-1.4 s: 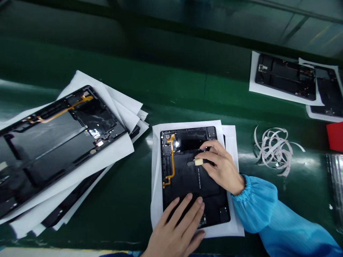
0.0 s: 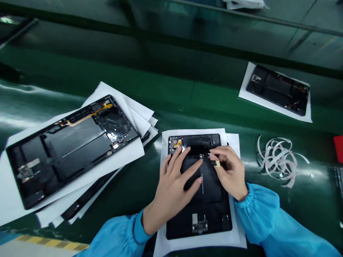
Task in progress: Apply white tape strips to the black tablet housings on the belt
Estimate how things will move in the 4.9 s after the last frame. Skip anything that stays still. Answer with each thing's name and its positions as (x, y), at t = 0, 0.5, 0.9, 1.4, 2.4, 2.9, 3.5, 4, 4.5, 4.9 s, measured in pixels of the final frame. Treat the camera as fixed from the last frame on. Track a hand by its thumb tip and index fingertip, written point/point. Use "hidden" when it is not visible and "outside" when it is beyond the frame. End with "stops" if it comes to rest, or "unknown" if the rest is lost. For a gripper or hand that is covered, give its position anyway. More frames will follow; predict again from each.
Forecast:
black tablet housing on white paper sheet: (198, 184) (197, 187) (199, 202) (181, 54) (146, 56) stops
black tablet housing on white paper sheet: (278, 91) (278, 91) (278, 91) (278, 91) (264, 89) (199, 179) (199, 191) stops
black tweezers with cream tape wrap: (217, 163) (226, 184) (231, 183) (234, 176) (245, 170) (257, 179) (255, 182) (248, 175) (250, 175) (246, 174)
left hand: (196, 175)/(200, 163) (162, 190)/(163, 192) (168, 194)/(152, 194) (156, 29)/(152, 26) (240, 74)/(239, 78) (193, 235)/(188, 192) (206, 192)/(210, 186) (217, 162)/(217, 164) (213, 162)/(215, 166) (213, 162)/(216, 163)
right hand: (212, 157)/(209, 153) (226, 181)/(221, 172) (232, 180)/(226, 170) (238, 177)/(230, 166) (242, 166)/(236, 159) (239, 179)/(234, 167) (257, 175)/(240, 172) (234, 171)/(233, 170) (235, 169)/(235, 170) (230, 168)/(230, 171)

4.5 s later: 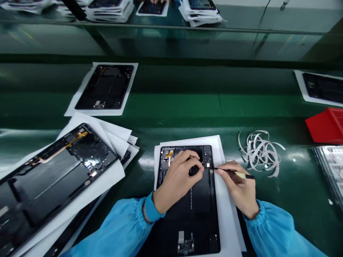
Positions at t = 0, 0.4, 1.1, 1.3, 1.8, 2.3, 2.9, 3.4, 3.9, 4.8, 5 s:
black tweezers with cream tape wrap: (234, 173) (229, 172) (245, 169) (243, 167) (193, 186) outside outside (242, 184) (274, 198) (203, 173) (202, 171)
white tape backing strip: hidden hidden hidden hidden hidden (191, 241) (198, 237) (231, 176) (255, 178) hidden hidden
left hand: (199, 167)/(202, 170) (200, 167)/(202, 168) (200, 167)/(201, 168) (190, 167)/(191, 169) (177, 242)/(186, 239) outside/(197, 254) outside unknown
right hand: (220, 170)/(219, 171) (215, 170)/(214, 172) (241, 166)/(230, 167) (229, 166)/(220, 160) (194, 188)/(188, 191) outside outside/(201, 245) (244, 175)/(235, 172) (261, 190)/(253, 173) (190, 175)/(191, 175) (190, 173)/(192, 173)

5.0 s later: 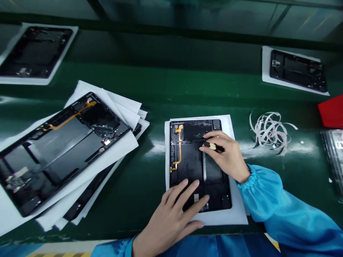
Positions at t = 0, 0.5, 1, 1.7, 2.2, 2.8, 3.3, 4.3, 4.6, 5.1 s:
black tweezers with cream tape wrap: (213, 146) (209, 147) (208, 146) (210, 145) (210, 145) (226, 160) (212, 141) (208, 142) (208, 142) (209, 139)
left hand: (203, 221)/(207, 198) (204, 221)/(207, 198) (208, 224)/(207, 196) (209, 221)/(206, 192) (209, 220)/(206, 192) (209, 221)/(206, 193) (209, 221)/(206, 192) (209, 219)/(206, 192) (209, 219)/(206, 192) (207, 223)/(203, 179)
right hand: (201, 147)/(203, 148) (200, 147)/(200, 146) (201, 147)/(200, 147) (206, 143)/(202, 145) (208, 144)/(200, 145) (207, 162)/(205, 164) (201, 144)/(203, 144) (203, 142)/(201, 143) (203, 141)/(201, 144) (207, 137)/(201, 133)

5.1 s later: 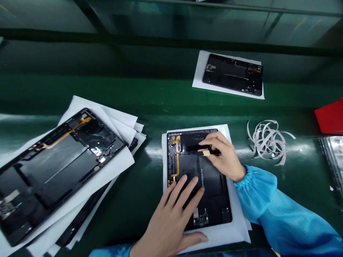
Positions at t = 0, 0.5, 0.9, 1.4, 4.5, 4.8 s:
black tablet housing on white paper sheet: (197, 178) (197, 178) (197, 178) (196, 182) hidden (55, 58)
black tablet housing on white paper sheet: (233, 74) (233, 74) (233, 74) (233, 74) (196, 165) (202, 189)
black tweezers with cream tape wrap: (207, 152) (219, 145) (219, 145) (225, 161) (228, 161) (270, 154)
left hand: (207, 241)/(203, 193) (201, 177)/(202, 154) (201, 182)/(202, 153) (163, 180)/(159, 172) unknown
right hand: (205, 149)/(199, 145) (212, 140)/(210, 140) (214, 141)/(211, 141) (224, 158)/(220, 150) (211, 175)/(219, 166) (259, 152)/(243, 157)

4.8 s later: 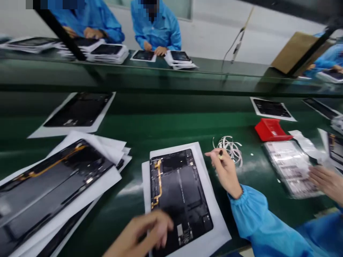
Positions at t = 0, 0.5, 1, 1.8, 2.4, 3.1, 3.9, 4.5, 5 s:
black tweezers with cream tape wrap: (220, 155) (209, 162) (208, 162) (207, 162) (210, 162) (181, 169) outside (199, 249) (214, 179)
white tape backing strip: hidden hidden hidden hidden hidden hidden (183, 218) (188, 209) (197, 179)
left hand: (168, 220)/(171, 231) (190, 164)/(192, 162) (185, 167)/(187, 168) (185, 167)/(187, 168) (185, 167)/(186, 170) (162, 197)/(166, 198) (188, 233)/(193, 229) (183, 236)/(200, 222) unknown
right hand: (212, 154)/(207, 161) (199, 164)/(199, 164) (199, 164)/(199, 165) (195, 164)/(195, 166) (199, 163)/(199, 164) (182, 169)/(178, 167) (201, 241)/(185, 230) (210, 229)/(198, 219) (214, 175)/(210, 179)

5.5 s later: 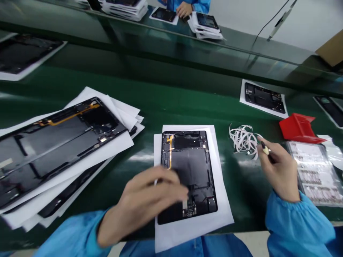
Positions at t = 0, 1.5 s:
black tweezers with cream tape wrap: (266, 150) (196, 156)
left hand: (181, 194)/(188, 196) (193, 216)/(197, 202)
right hand: (258, 150)/(256, 139) (195, 155)/(190, 156)

